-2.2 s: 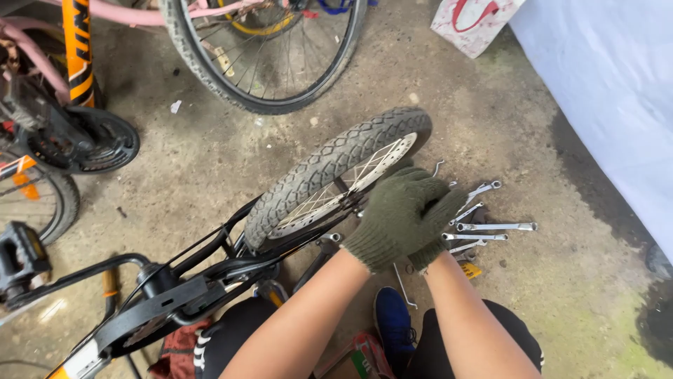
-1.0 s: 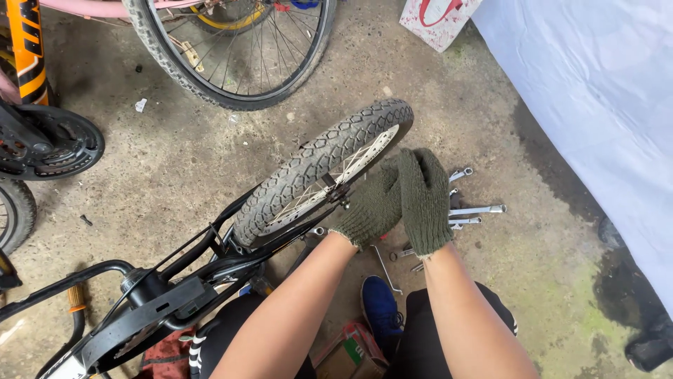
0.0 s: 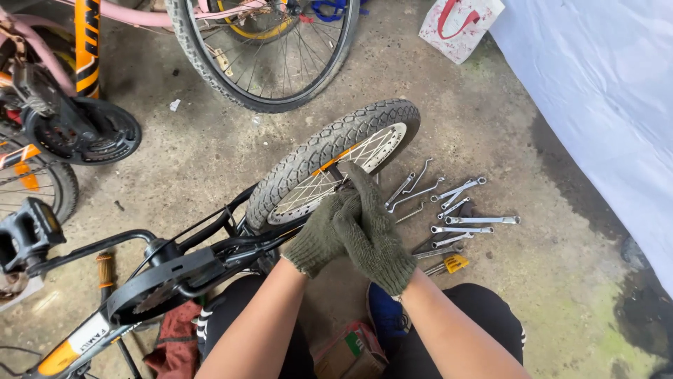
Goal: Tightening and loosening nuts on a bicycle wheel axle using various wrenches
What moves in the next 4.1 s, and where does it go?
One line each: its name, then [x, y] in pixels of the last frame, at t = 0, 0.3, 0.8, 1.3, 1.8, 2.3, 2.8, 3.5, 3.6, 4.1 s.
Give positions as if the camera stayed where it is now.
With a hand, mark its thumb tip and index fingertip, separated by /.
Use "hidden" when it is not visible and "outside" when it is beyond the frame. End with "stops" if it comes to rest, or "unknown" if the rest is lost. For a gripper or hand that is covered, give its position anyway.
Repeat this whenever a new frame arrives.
long silver offset ring wrench: hidden hidden [371, 184] [371, 185] [323, 217] [326, 224] [324, 226] stops
left hand: [372, 210]/[372, 206] [380, 212]/[369, 213] [366, 198]/[353, 203] [369, 190]/[354, 191] [327, 223]/[317, 222] [327, 234]/[316, 231] [323, 241]/[311, 238] [323, 239]/[313, 230] [321, 236]/[311, 223] [324, 243]/[308, 231]
right hand: [344, 211]/[350, 165] [382, 187]/[356, 175] [376, 189]/[383, 162] [386, 196]/[384, 180] [380, 233]/[380, 220] [364, 234]/[370, 221] [356, 233]/[363, 225] [321, 256]/[330, 244] [316, 264]/[322, 249] [366, 239]/[375, 237]

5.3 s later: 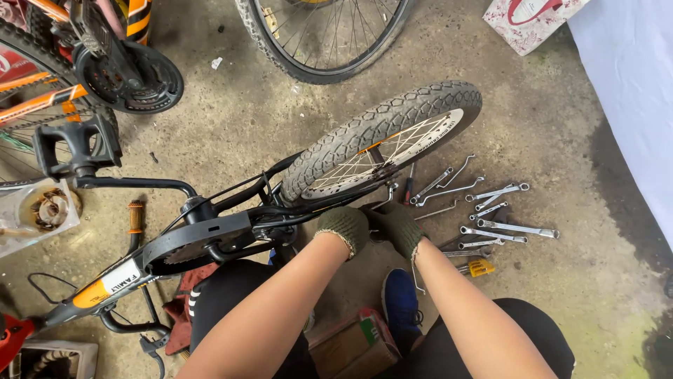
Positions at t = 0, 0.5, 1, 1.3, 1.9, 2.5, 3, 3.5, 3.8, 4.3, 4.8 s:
long silver offset ring wrench: [376, 206] [382, 203] [393, 198] [398, 195] [399, 196] [448, 164] [442, 162] [432, 172] [434, 174] [432, 184] [403, 185]
left hand: [373, 231]/[365, 214] [373, 232]/[368, 211] [398, 202]/[404, 165] [360, 155]/[351, 121] [366, 156]/[349, 108] [372, 151]/[357, 112] [365, 133]/[358, 113] [400, 150]/[380, 98] [459, 200]/[450, 158] [448, 197]/[445, 177] [412, 198]/[407, 180]
right hand: [351, 214]/[361, 218] [362, 210]/[373, 209] [377, 211]/[384, 210] [382, 211]/[388, 210] [386, 196]/[395, 199] [427, 150]/[431, 144] [428, 155]/[432, 143] [420, 173]/[424, 161] [414, 177]/[416, 172] [409, 190]/[412, 180] [407, 202]/[409, 186]

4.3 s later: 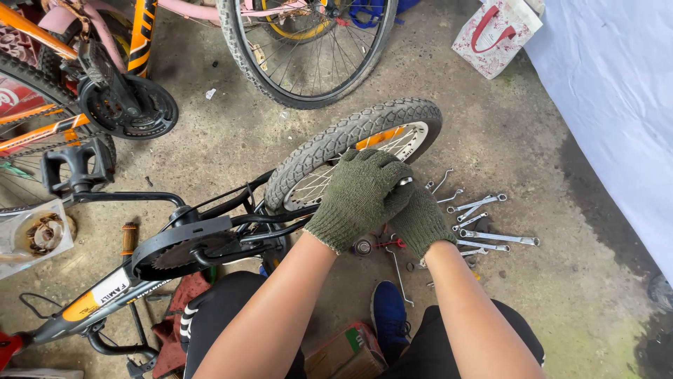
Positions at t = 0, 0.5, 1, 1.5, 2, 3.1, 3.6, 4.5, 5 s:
long silver offset ring wrench: [401, 184] [377, 187] [369, 199] [347, 208] [345, 208] [356, 215] [369, 212] [392, 203] [425, 172]
left hand: [410, 190]/[407, 174] [381, 194]/[377, 179] [364, 205]/[354, 197] [347, 216]/[338, 207] [341, 214]/[318, 209] [348, 224]/[344, 216] [359, 229]/[355, 220] [359, 232]/[353, 224] [356, 206]/[353, 202]
right hand: [383, 193]/[387, 185] [383, 205]/[385, 192] [383, 212]/[384, 203] [354, 199]/[334, 201] [341, 212]/[330, 208] [353, 229]/[350, 222] [369, 224]/[367, 216] [388, 207]/[396, 191] [387, 199]/[399, 199]

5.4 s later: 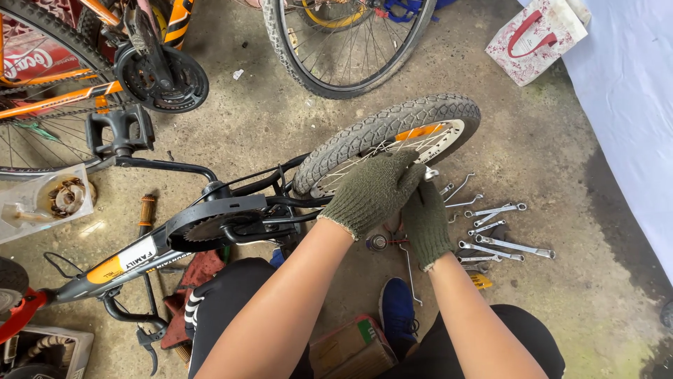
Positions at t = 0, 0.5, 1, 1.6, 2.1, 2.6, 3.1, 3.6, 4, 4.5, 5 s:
long silver offset ring wrench: [423, 177] [412, 185] [402, 194] [373, 205] [376, 208] [382, 211] [386, 204] [390, 196] [422, 193] [434, 188] [450, 173]
left hand: [422, 175]/[418, 153] [424, 187]/[417, 176] [406, 185]/[400, 168] [370, 216]/[367, 209] [380, 220]/[376, 217] [388, 222]/[386, 216] [398, 214]/[397, 205] [415, 192]/[409, 198] [392, 187]/[395, 191] [393, 190]/[404, 191] [391, 189]/[397, 193]
right hand: [409, 186]/[406, 178] [396, 197]/[402, 183] [433, 196]/[441, 179] [434, 195]/[439, 184] [434, 209]/[436, 197] [421, 203]/[432, 204] [413, 210]/[419, 206] [413, 210]/[419, 206] [421, 212]/[434, 216] [420, 200]/[424, 188] [426, 188]/[434, 180]

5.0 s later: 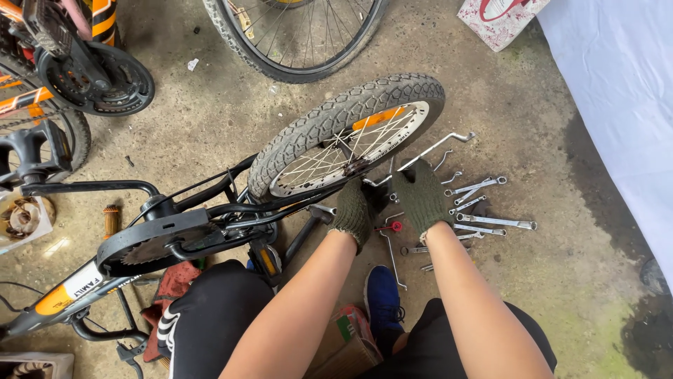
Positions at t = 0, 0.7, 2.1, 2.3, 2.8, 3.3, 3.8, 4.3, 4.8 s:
long silver offset ring wrench: [419, 157] hidden [357, 194] [359, 192] [367, 189] [378, 187] [402, 178] [419, 157] [366, 178]
left hand: [360, 178]/[368, 181] [381, 190]/[368, 166] [365, 210]/[355, 200] [375, 204]/[361, 193] [362, 173]/[356, 176] [374, 177]/[370, 183] [373, 176]/[370, 177] [375, 173]/[375, 185] [367, 152]/[372, 152]
right hand: [395, 175]/[403, 165] [350, 199]/[358, 192] [390, 182]/[396, 175] [391, 183]/[397, 177] [392, 190]/[399, 188] [382, 201]/[389, 198] [384, 178]/[383, 193] [389, 169]/[394, 170] [365, 188]/[366, 177]

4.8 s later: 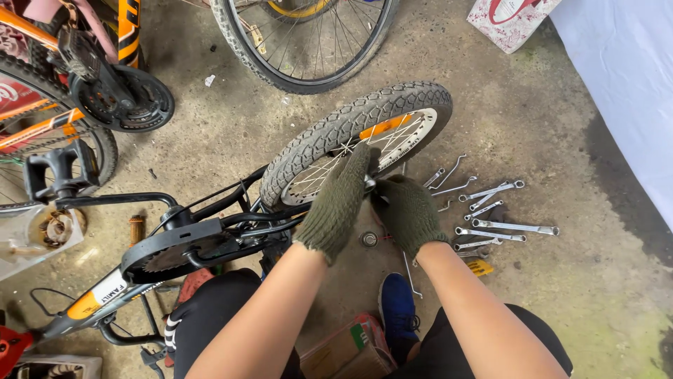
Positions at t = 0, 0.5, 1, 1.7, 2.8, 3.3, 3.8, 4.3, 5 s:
long silver offset ring wrench: [370, 182] [355, 203] [368, 199] [371, 194] [432, 163] [361, 187] [362, 193] [363, 197] [368, 198]
left hand: [368, 157]/[375, 157] [348, 220]/[343, 209] [368, 206]/[361, 193] [392, 202]/[378, 203] [387, 179]/[385, 185] [364, 178]/[378, 187] [383, 176]/[376, 174] [366, 218]/[358, 204] [369, 214]/[365, 201]
right hand: [370, 192]/[372, 181] [361, 214]/[367, 195] [395, 187]/[399, 178] [395, 187]/[401, 182] [394, 186]/[401, 180] [374, 203]/[372, 193] [365, 203]/[361, 194] [362, 215]/[363, 200] [369, 222]/[372, 219]

